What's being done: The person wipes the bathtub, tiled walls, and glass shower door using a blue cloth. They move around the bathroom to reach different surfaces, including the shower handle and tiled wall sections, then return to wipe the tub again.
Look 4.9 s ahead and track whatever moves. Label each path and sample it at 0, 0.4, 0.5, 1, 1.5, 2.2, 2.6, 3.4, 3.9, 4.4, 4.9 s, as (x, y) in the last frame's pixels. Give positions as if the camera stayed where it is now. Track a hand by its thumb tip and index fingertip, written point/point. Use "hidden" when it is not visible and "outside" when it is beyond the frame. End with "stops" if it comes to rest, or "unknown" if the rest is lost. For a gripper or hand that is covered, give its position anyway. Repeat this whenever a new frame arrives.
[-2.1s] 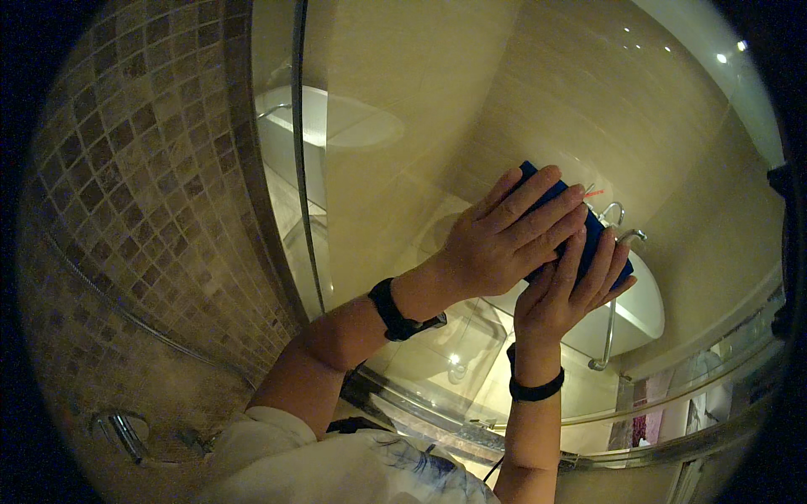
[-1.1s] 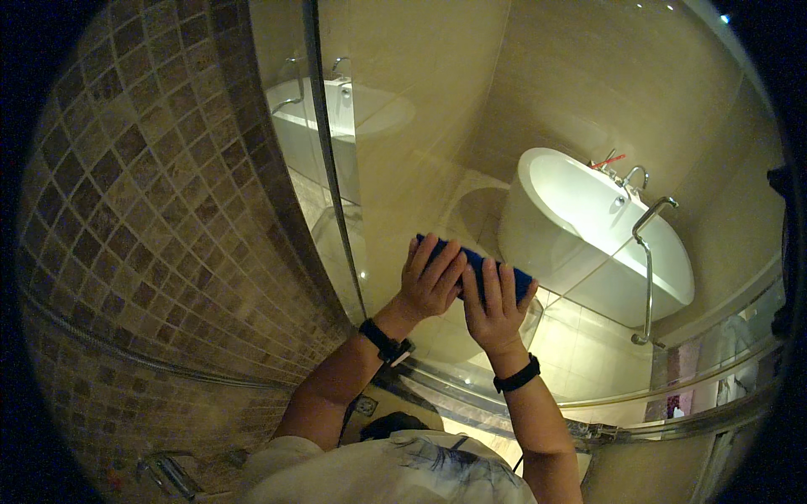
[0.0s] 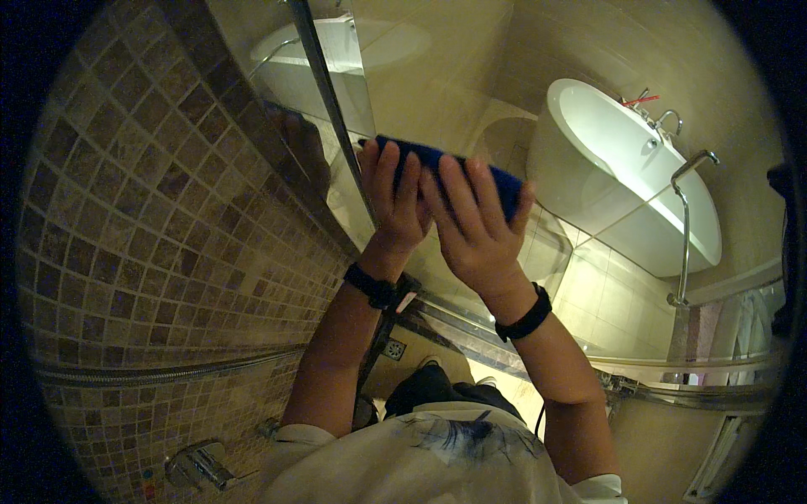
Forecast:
folded blue cloth: (444, 176) (452, 256) (464, 244) (505, 272) (593, 258) (627, 276) (590, 309) (665, 330) (632, 337) (660, 317) (585, 306)
left hand: (431, 200)/(406, 163) (456, 266)/(434, 249) (466, 253)/(445, 232) (498, 283)/(498, 266) (564, 276)/(595, 272) (596, 288)/(629, 286) (567, 313)/(595, 313) (647, 336)/(666, 332) (624, 347)/(640, 343) (645, 337)/(662, 330) (570, 309)/(586, 302)
right hand: (443, 214)/(424, 185) (460, 276)/(443, 258) (473, 263)/(455, 243) (508, 286)/(498, 268) (572, 281)/(586, 265) (615, 296)/(626, 287) (594, 329)/(596, 317) (659, 346)/(669, 335) (617, 348)/(630, 337) (654, 331)/(660, 326) (592, 319)/(587, 306)

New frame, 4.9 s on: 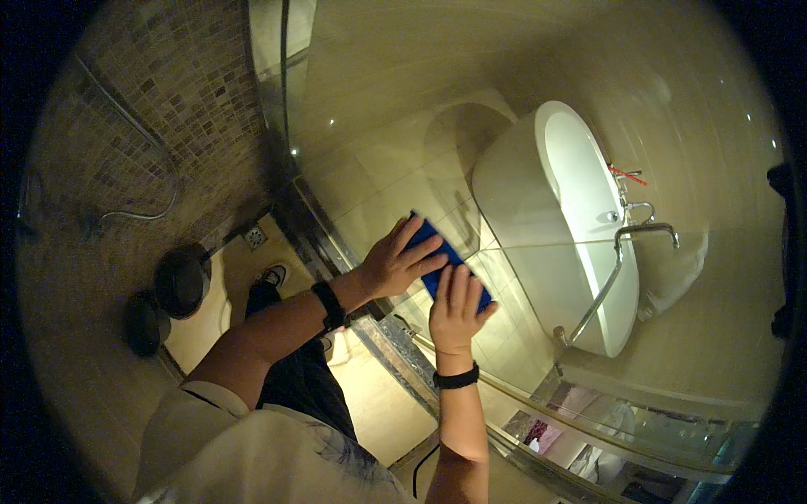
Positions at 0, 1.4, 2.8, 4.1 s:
folded blue cloth: (446, 265) (338, 107) (378, 241) (437, 340)
left hand: (428, 262)/(449, 259) (326, 125)/(328, 90) (369, 258)/(372, 230) (435, 358)/(426, 343)
right hand: (449, 287)/(448, 264) (327, 124)/(328, 98) (380, 258)/(375, 237) (432, 366)/(451, 349)

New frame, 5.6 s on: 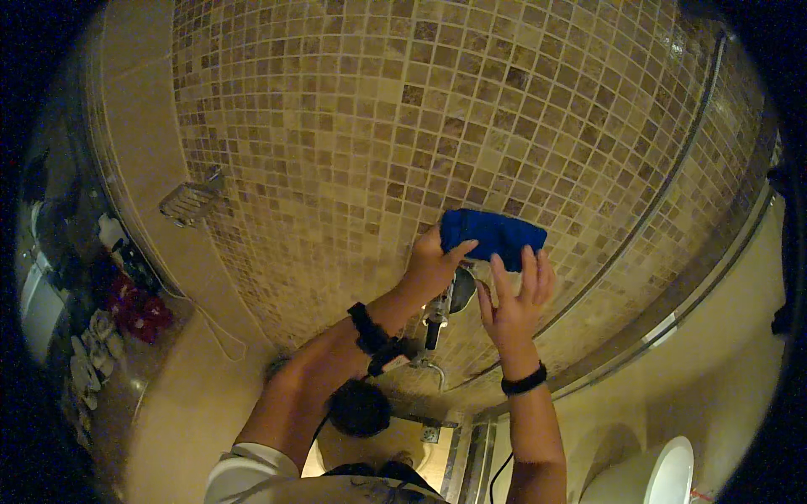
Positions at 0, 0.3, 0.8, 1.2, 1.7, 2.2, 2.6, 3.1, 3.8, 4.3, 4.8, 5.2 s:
folded blue cloth: (492, 237) (498, 220) (507, 224) (513, 188) (462, 194) (379, 219) (358, 97) (332, 230) (311, 265) (294, 277) (253, 246) (305, 304)
left hand: (470, 250)/(462, 235) (484, 242)/(494, 221) (487, 249)/(503, 224) (484, 223)/(503, 189) (434, 220)/(451, 196) (366, 240)/(372, 219) (350, 156)/(345, 115) (322, 251)/(325, 225) (306, 288)/(306, 269) (291, 298)/(288, 277) (255, 275)/(246, 254) (309, 324)/(299, 304)
right hand: (489, 283)/(505, 257) (490, 245)/(489, 220) (509, 256)/(504, 232) (515, 230)/(507, 205) (473, 229)/(459, 201) (402, 246)/(373, 220) (379, 143)/(357, 103) (349, 250)/(327, 226) (325, 280)/(303, 267) (305, 287)/(291, 277) (260, 269)/(248, 254) (314, 317)/(303, 306)

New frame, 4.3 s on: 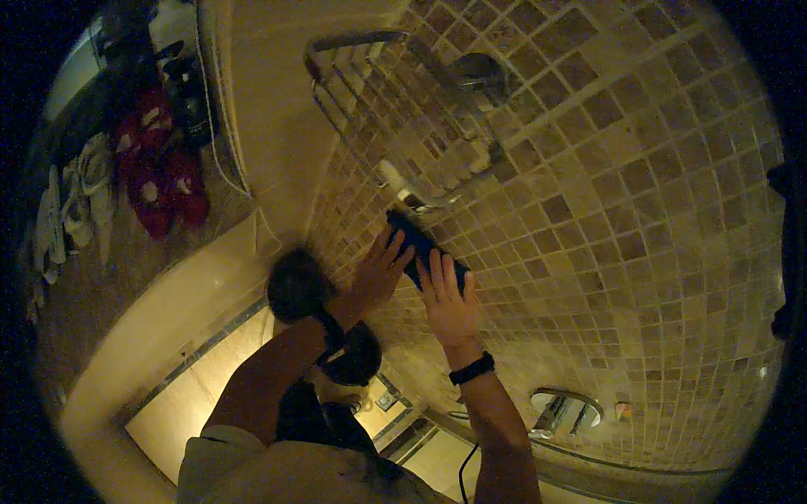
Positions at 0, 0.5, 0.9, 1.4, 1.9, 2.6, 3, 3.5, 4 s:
folded blue cloth: (426, 252) (399, 173) (405, 274) (425, 303) (530, 339) (550, 342) (481, 333) (546, 296) (424, 327)
left hand: (398, 263)/(414, 241) (369, 200)/(378, 169) (390, 293)/(396, 267) (399, 315)/(415, 300) (490, 348)/(517, 342) (504, 354)/(531, 348) (456, 340)/(479, 331) (512, 314)/(543, 297) (371, 346)/(376, 324)
right hand: (435, 283)/(427, 258) (396, 221)/(392, 189) (408, 301)/(404, 280) (428, 328)/(423, 312) (516, 366)/(520, 351) (529, 368)/(540, 356) (484, 353)/(486, 339) (538, 329)/(550, 311) (436, 341)/(444, 329)

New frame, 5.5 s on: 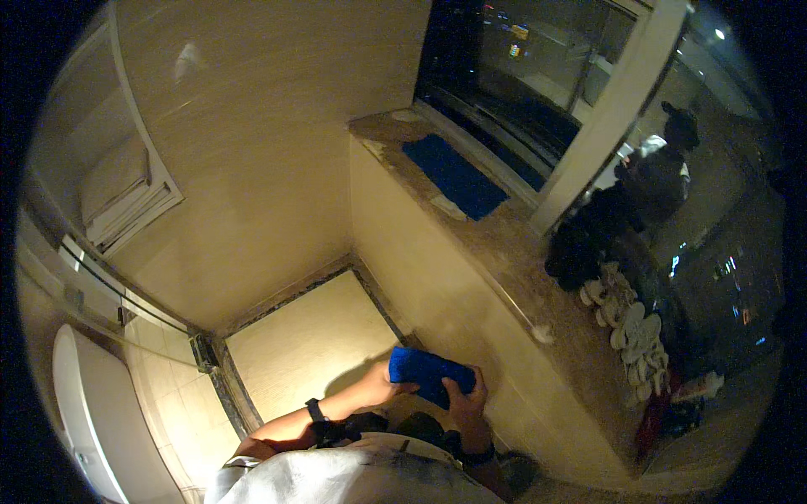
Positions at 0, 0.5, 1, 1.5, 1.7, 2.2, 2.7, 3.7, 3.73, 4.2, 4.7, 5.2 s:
folded blue cloth: (431, 374) (383, 303) (353, 260) (275, 226) (253, 222) (245, 210) (240, 187) (260, 166) (265, 165) (288, 181) (287, 173) (276, 187)
left hand: (418, 390)/(423, 374) (370, 311)/(370, 303) (341, 268)/(334, 261) (264, 236)/(263, 233) (252, 234)/(252, 230) (249, 213)/(241, 204) (233, 196)/(238, 194) (242, 176)/(246, 168) (244, 174)/(249, 165) (277, 178)/(284, 166) (273, 168)/(278, 159) (273, 183)/(282, 188)
right hand: (441, 380)/(458, 367) (392, 309)/(404, 283) (369, 261)/(374, 235) (291, 226)/(296, 203) (259, 241)/(260, 207) (255, 221)/(256, 213) (241, 197)/(243, 193) (274, 169)/(286, 157) (278, 168)/(291, 157) (289, 183)/(307, 184) (279, 167)/(299, 164) (291, 187)/(307, 184)

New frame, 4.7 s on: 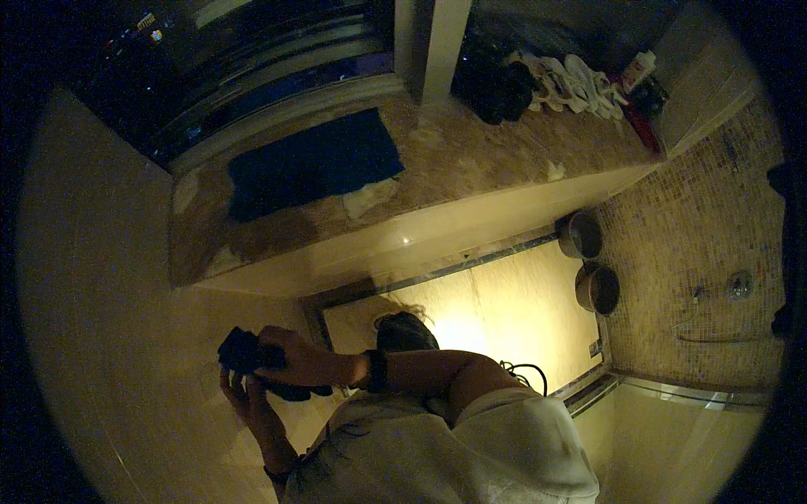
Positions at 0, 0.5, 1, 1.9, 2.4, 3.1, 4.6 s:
folded blue cloth: (258, 360) (277, 378) (290, 329) (266, 346) (291, 336) (411, 315) (563, 239)
left hand: (249, 376)/(229, 362) (272, 382)/(273, 369) (269, 366)/(267, 348) (274, 362)/(257, 349) (274, 350)/(265, 330) (385, 329)/(375, 303) (546, 244)/(527, 207)
right hand: (258, 374)/(252, 344) (283, 363)/(278, 340) (311, 280)/(314, 262) (270, 332)/(254, 296) (306, 334)/(300, 302) (439, 312)/(445, 281) (583, 250)/(585, 234)

